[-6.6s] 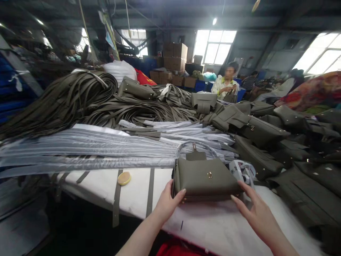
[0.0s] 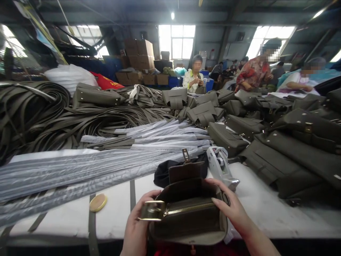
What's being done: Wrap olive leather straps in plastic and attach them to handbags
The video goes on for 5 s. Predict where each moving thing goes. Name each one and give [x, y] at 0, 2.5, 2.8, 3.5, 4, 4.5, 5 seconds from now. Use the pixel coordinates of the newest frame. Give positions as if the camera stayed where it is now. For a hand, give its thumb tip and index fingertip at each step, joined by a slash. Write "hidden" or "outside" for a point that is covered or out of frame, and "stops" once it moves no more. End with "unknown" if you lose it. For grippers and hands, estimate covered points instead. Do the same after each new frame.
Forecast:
olive handbag with gold clasp: [188, 212] [182, 173] [180, 177] [187, 179] stops
olive leather strap in plastic sleeve: hidden [161, 134] [153, 134] [67, 245] outside outside outside
left hand: [149, 203]/[155, 208] [159, 130]/[158, 131] [143, 96]/[148, 100] unknown

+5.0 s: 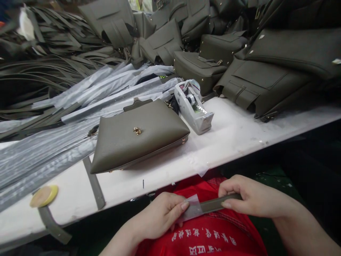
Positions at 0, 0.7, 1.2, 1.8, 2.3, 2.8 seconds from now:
olive leather strap in plastic sleeve: [192, 208] [186, 194] [187, 195] [195, 195] [190, 197] [191, 196]
left hand: [191, 201]/[182, 223] [182, 189]/[175, 215] [182, 189]/[178, 215] [194, 192]/[192, 206] [187, 198]/[180, 206] [187, 198]/[178, 222]
right hand: [225, 206]/[227, 209] [218, 178]/[225, 183] [213, 179]/[217, 186] [224, 179]/[220, 177] [217, 179]/[214, 176] [236, 156]/[235, 153]

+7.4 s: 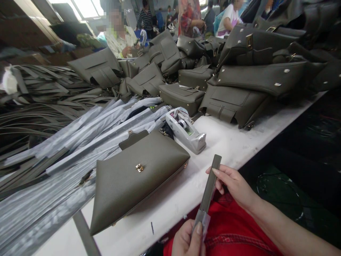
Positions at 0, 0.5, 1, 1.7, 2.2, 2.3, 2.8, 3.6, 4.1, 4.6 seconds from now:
olive leather strap in plastic sleeve: [203, 213] [207, 220] [211, 230] [209, 228] [207, 231] [205, 231] [203, 230] [206, 233] [206, 234] [199, 214]
right hand: [213, 169]/[207, 174] [220, 173]/[208, 170] [222, 171]/[225, 192] [224, 167]/[224, 187] [219, 169]/[220, 186] [216, 173]/[218, 188] [216, 169]/[216, 188] [223, 165]/[221, 180] [221, 166]/[221, 181] [210, 156]/[213, 169]

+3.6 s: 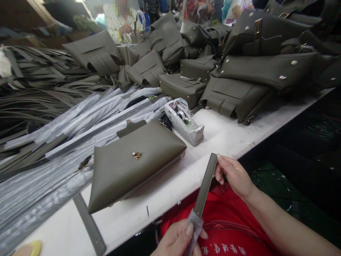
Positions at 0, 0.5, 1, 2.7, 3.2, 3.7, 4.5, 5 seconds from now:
olive leather strap in plastic sleeve: [197, 217] [197, 218] [192, 201] [197, 214] outside outside [178, 246] [173, 240]
left hand: [191, 223]/[206, 240] [191, 225]/[206, 241] [186, 206]/[200, 220] [191, 220]/[203, 227] unknown
right hand: [218, 156]/[215, 171] [216, 158]/[215, 172] [206, 148]/[208, 160] [210, 158]/[207, 171] outside [213, 239]/[188, 235] [217, 231]/[211, 221] [212, 212]/[206, 204]

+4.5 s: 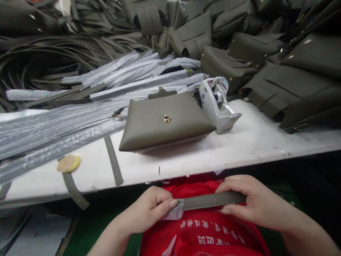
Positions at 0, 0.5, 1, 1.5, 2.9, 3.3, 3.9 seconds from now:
olive leather strap in plastic sleeve: [182, 205] [178, 199] [176, 192] [175, 192] [180, 201] [182, 203] [185, 192]
left hand: [178, 202]/[164, 219] [171, 197]/[159, 213] [162, 193]/[149, 207] [161, 193]/[149, 208] [175, 208]/[176, 242] unknown
right hand: [221, 210]/[217, 201] [221, 195]/[216, 186] [235, 181]/[230, 173] [238, 177]/[232, 171] [238, 154]/[241, 167] [240, 155]/[240, 165] [249, 153]/[242, 156]

